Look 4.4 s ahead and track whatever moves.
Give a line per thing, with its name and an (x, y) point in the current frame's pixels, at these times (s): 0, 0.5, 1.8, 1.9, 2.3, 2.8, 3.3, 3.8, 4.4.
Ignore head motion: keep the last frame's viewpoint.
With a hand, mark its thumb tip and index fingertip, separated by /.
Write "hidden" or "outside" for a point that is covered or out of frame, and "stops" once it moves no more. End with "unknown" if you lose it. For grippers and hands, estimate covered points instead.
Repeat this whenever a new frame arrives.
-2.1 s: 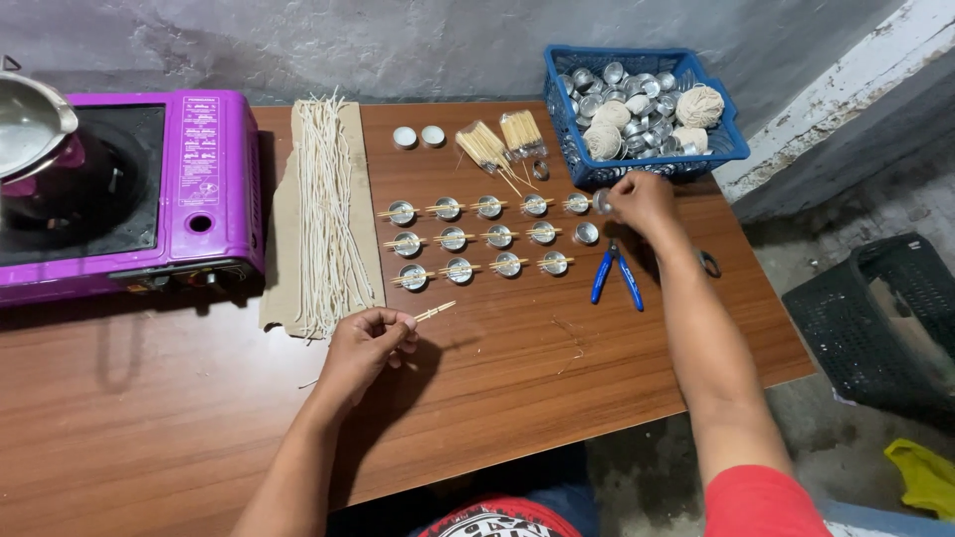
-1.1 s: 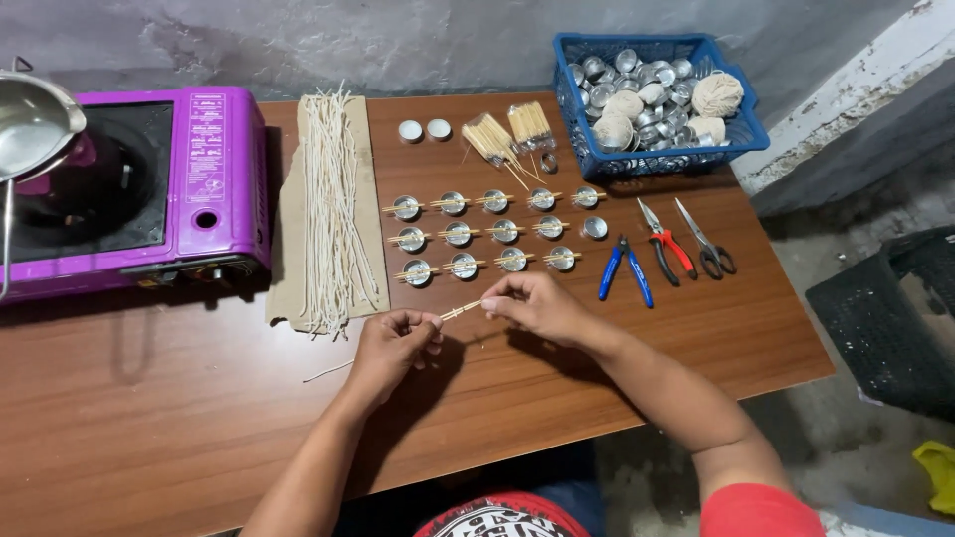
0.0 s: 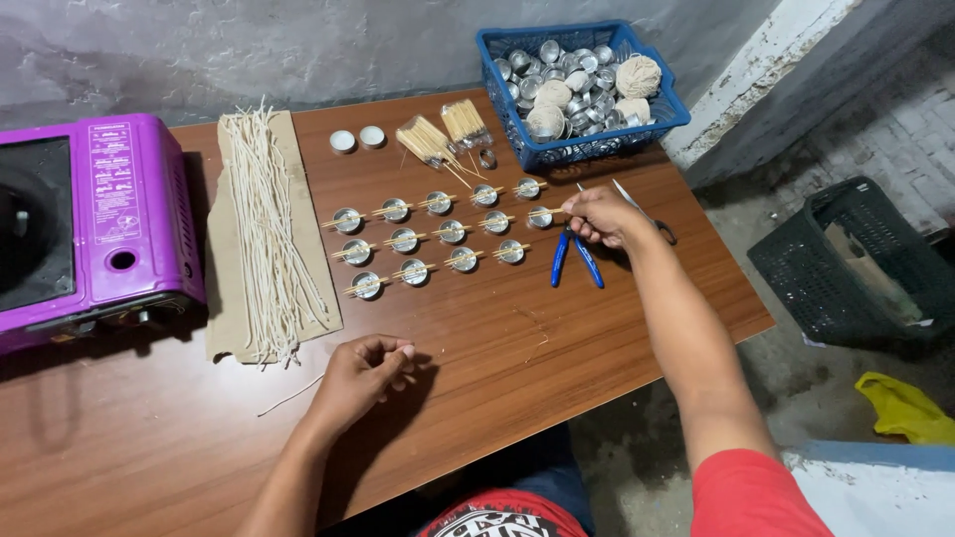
length of white wick string: (291, 395) (291, 395) (312, 383) (311, 383) (312, 376) (343, 354) (360, 350) (368, 350) (373, 355)
black-handled scissors: (645, 215) (645, 215) (645, 215) (645, 215) (645, 215) (663, 211) (604, 231) (422, 390) (399, 390)
left hand: (411, 353)/(413, 349) (415, 365)/(419, 361) (303, 388)/(301, 382) (300, 392)/(298, 387) (292, 385)/(289, 390) (331, 368)/(336, 362) (350, 362)/(347, 361) (361, 357)/(356, 358) (365, 360)/(359, 362)
right hand: (567, 207)/(565, 206) (561, 208)/(560, 207) (598, 262)/(594, 257) (630, 247)/(623, 248) (665, 230)/(661, 219) (654, 236)/(667, 237) (598, 273)/(599, 243) (436, 412)/(431, 399) (406, 418)/(404, 397)

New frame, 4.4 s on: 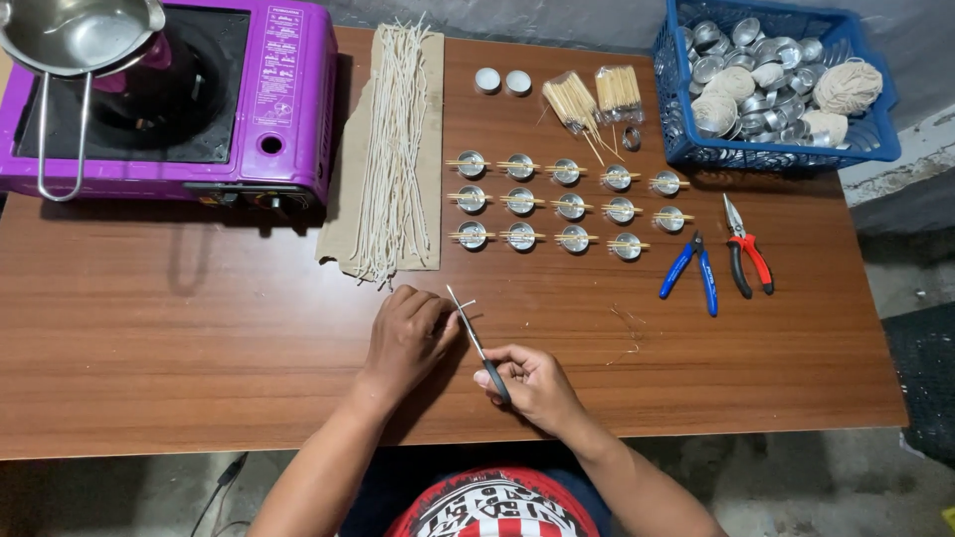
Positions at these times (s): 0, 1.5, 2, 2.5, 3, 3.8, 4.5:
length of white wick string: (458, 307) (457, 313) (459, 315) hidden hidden (364, 329) (377, 311)
black-handled scissors: (480, 352) (479, 353) (481, 354) (482, 355) (602, 303) (800, 238) (789, 241)
left hand: (456, 312)/(449, 312) (456, 316)/(452, 318) (457, 317)/(453, 318) (451, 319)/(448, 317) (404, 298)/(404, 300) (436, 310)/(449, 304) (453, 308)/(461, 306)
right hand: (478, 381)/(479, 358) (476, 382)/(479, 360) (478, 380)/(479, 359) (482, 387)/(483, 365) (598, 332)/(602, 289) (795, 267)/(802, 256) (797, 260)/(798, 251)

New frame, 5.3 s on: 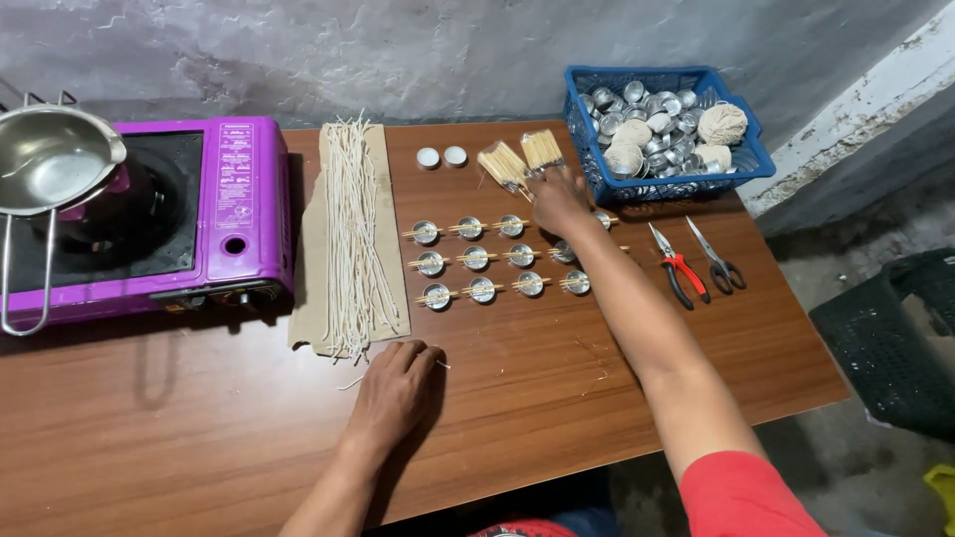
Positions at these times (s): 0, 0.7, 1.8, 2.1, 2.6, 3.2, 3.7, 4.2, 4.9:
pair of wooden toothpicks: hidden hidden (546, 189) (502, 278) (470, 333) (470, 334) (464, 333) (458, 330) (478, 340)
left hand: (434, 362)/(439, 356) (434, 368)/(438, 355) (436, 365)/(439, 353) (457, 347)/(459, 339) (474, 332)/(468, 329) (472, 334)/(453, 312) (458, 328)/(438, 312) (456, 327)/(430, 315) (470, 340)/(466, 330)
right hand: (547, 202)/(525, 183) (532, 185)/(527, 187) (558, 205)/(556, 206) (514, 288)/(508, 281) (488, 350)/(481, 342) (486, 351)/(478, 340) (476, 351)/(470, 340) (472, 338)/(468, 330) (493, 343)/(487, 340)

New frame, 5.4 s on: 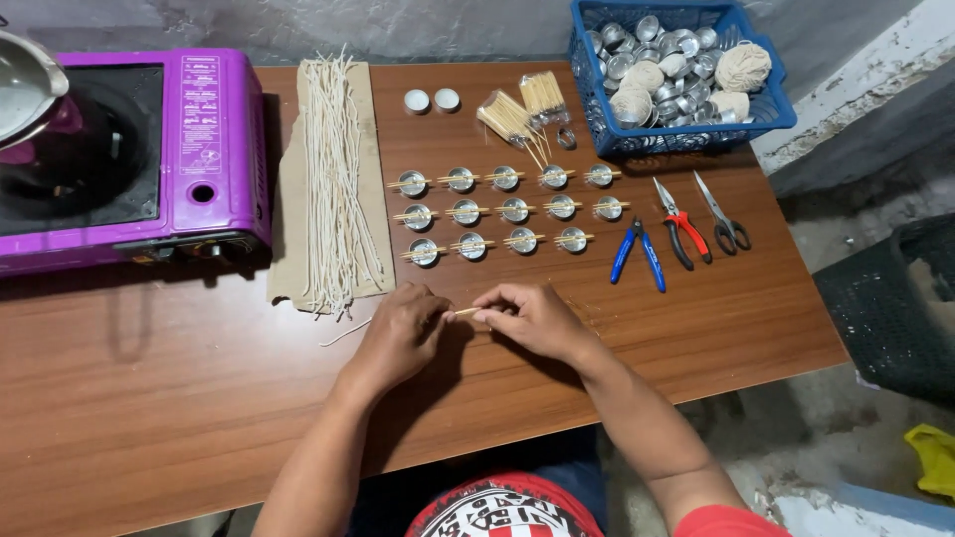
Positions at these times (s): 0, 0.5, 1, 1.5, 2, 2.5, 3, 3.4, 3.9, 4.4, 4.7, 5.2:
thin copper wire: (589, 330) (589, 330) (589, 330) (577, 339) (490, 322) (500, 345) (498, 346) (495, 342) (496, 350) hidden hidden hidden
left hand: (446, 318)/(449, 314) (447, 310)/(446, 308) (454, 311)/(449, 309) (454, 311)/(451, 308) (454, 308)/(453, 303) (451, 303)/(454, 298) (456, 306)/(456, 302) (454, 303)/(456, 300) (454, 304)/(455, 301) (455, 317)/(463, 317) (460, 320)/(466, 319) (463, 331)/(470, 332)
right hand: (485, 320)/(476, 309) (625, 313)/(619, 299) (580, 356)/(579, 344) (572, 343)/(575, 336) (493, 311)/(485, 311) (467, 302)/(467, 298) (468, 297)/(463, 292) (467, 297)/(465, 294) (461, 307)/(460, 306) (465, 313)/(463, 308) (467, 313)/(465, 310) (472, 322)/(466, 324)

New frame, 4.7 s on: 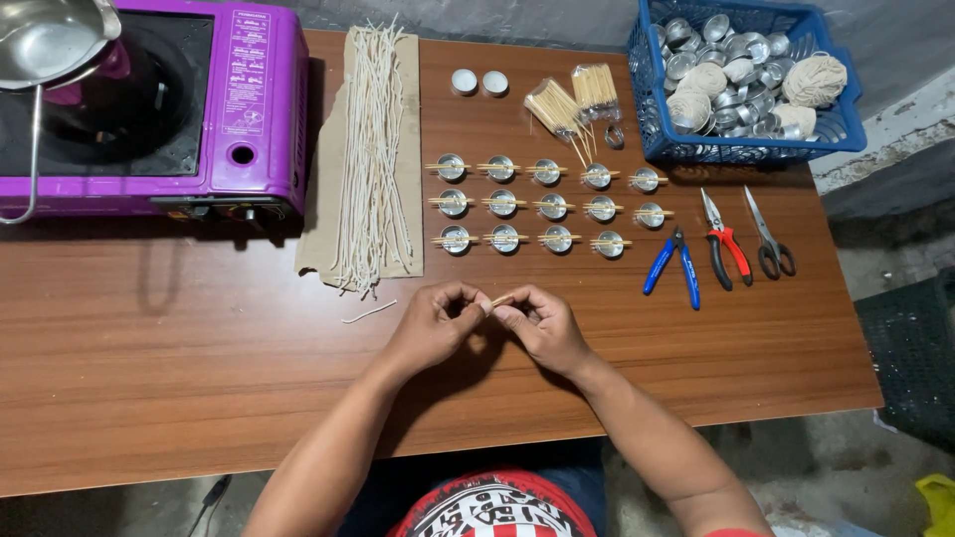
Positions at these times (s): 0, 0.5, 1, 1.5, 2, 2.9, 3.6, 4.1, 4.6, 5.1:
pair of wooden toothpicks: (497, 301) (501, 321) (497, 324) (487, 303) (492, 297) (494, 306) (498, 330) (488, 300) (494, 308) (494, 331)
left hand: (490, 315)/(496, 315) (492, 327)/(498, 328) (489, 326)/(485, 329) (479, 303)/(481, 304) (486, 302)/(493, 300) (489, 311)/(494, 307) (494, 332)/(493, 341) (481, 300)/(489, 300) (489, 311)/(495, 310) (491, 331)/(486, 347)
right hand: (496, 308)/(494, 304) (502, 318)/(495, 319) (500, 319)/(505, 316) (491, 309)/(486, 305) (494, 308)/(492, 305) (496, 314)/(494, 314) (500, 313)/(516, 314) (490, 314)/(483, 309) (498, 312)/(494, 312) (496, 322)/(508, 323)

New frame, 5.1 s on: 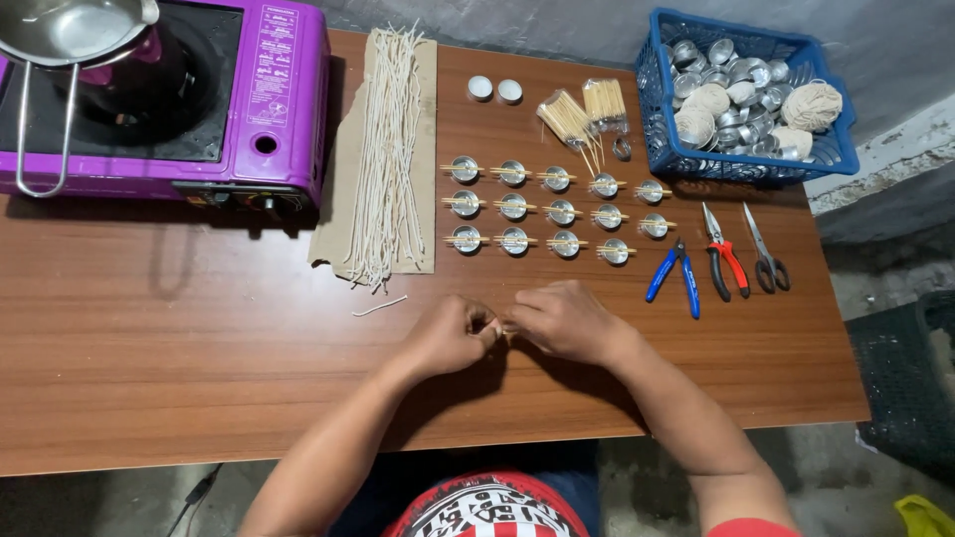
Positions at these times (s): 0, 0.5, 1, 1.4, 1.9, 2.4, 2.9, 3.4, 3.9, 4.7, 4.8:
pair of wooden toothpicks: (503, 328) (496, 295) (502, 294) (502, 294) (504, 299) (507, 300) (505, 299) (505, 294) (498, 284) stops
thin copper wire: hidden hidden hidden (506, 312) (514, 320) (523, 331) (526, 331) (538, 328) (529, 316) (534, 309) (533, 309)
blue-handled wire cutters: (676, 272) (676, 272) (676, 272) (676, 272) (676, 272) (676, 272) (676, 272) (682, 269) (660, 311) (526, 338) (527, 339)
left hand: (499, 328)/(494, 345) (480, 300)/(487, 304) (495, 302)/(503, 299) (494, 301)/(501, 300) (492, 305)/(500, 305) (499, 310)/(502, 305) (499, 313)/(504, 310) (500, 306)/(506, 300) (494, 294)/(495, 290) stops
right hand: (507, 320)/(517, 321) (500, 318)/(498, 309) (511, 313)/(505, 307) (515, 301)/(507, 301) (514, 295)/(510, 294) (516, 295)/(512, 293) (653, 262)/(654, 253) (654, 279)/(677, 291) (675, 324)/(655, 327) (529, 338)/(523, 353) (528, 337)/(523, 353)

